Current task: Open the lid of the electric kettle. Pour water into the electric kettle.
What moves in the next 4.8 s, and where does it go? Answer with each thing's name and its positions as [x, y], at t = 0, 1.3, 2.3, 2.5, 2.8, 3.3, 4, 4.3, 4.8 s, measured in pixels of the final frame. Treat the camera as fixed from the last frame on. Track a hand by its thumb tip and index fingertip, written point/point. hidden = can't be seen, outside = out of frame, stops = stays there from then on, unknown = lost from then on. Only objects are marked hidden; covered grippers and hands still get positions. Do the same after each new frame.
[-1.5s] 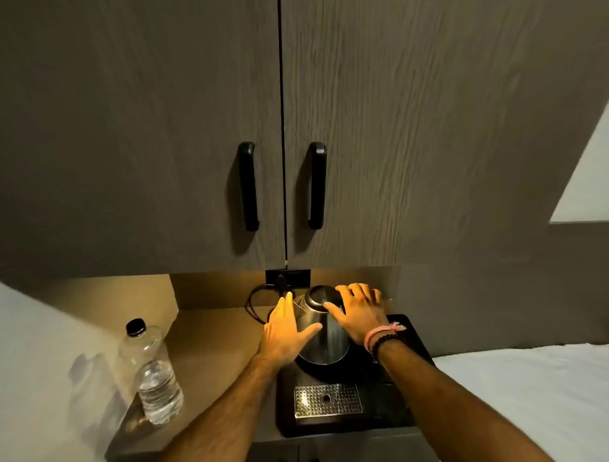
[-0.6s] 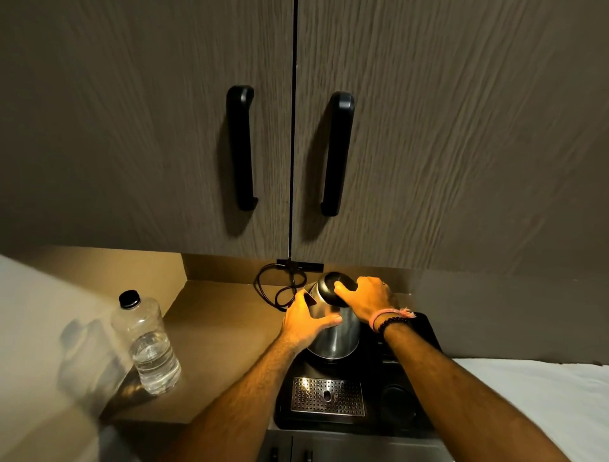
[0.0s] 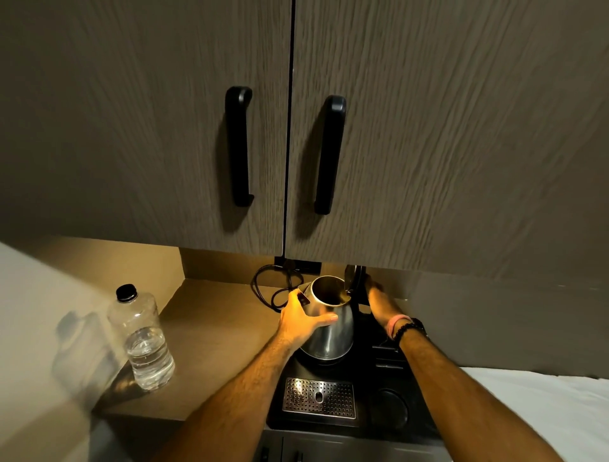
stainless steel electric kettle: [327, 321] [232, 345] stops
clear plastic water bottle: [142, 339] [142, 339] [142, 339] [142, 339] [142, 339] [142, 339] [149, 333] [149, 360] [150, 360]
black bottle cap: [126, 292] [126, 292] [124, 291] [121, 285] [173, 346] [178, 395] stops
left hand: [337, 318]/[303, 290] [229, 344]/[193, 322] [150, 282]/[120, 289] [149, 275]/[116, 281] [188, 346]/[176, 337] [181, 390]/[167, 390] [178, 321]/[145, 296] [184, 358]/[174, 313] [174, 370]/[169, 329]
right hand: [363, 276]/[354, 288] [249, 307]/[250, 296] [246, 296]/[267, 288] stops

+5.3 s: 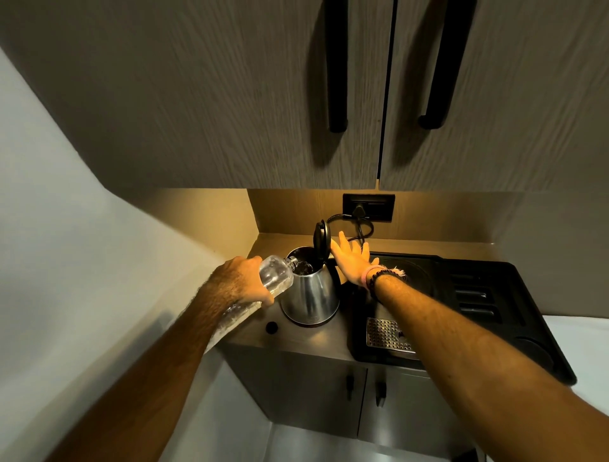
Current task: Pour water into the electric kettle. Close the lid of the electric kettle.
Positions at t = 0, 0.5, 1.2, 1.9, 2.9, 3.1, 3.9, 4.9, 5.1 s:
clear plastic water bottle: [247, 298] [247, 298] [241, 294] [238, 279] stops
black bottle cap: [272, 328] [272, 328] [272, 328] [272, 328] [218, 237] stops
left hand: [273, 306]/[259, 271] [269, 302]/[256, 268] [266, 283]/[239, 260] [263, 294]/[222, 288] [226, 232]/[218, 226] [230, 235]/[220, 231] [228, 235]/[220, 231] [311, 282]/[286, 247] [311, 284]/[286, 250]
right hand: [326, 241]/[341, 235] [324, 241]/[341, 235] [323, 245]/[340, 234] [324, 242]/[343, 233] [323, 241]/[341, 234] [323, 242]/[341, 234] [324, 242]/[341, 234] [318, 261]/[334, 235] [324, 267]/[337, 238]

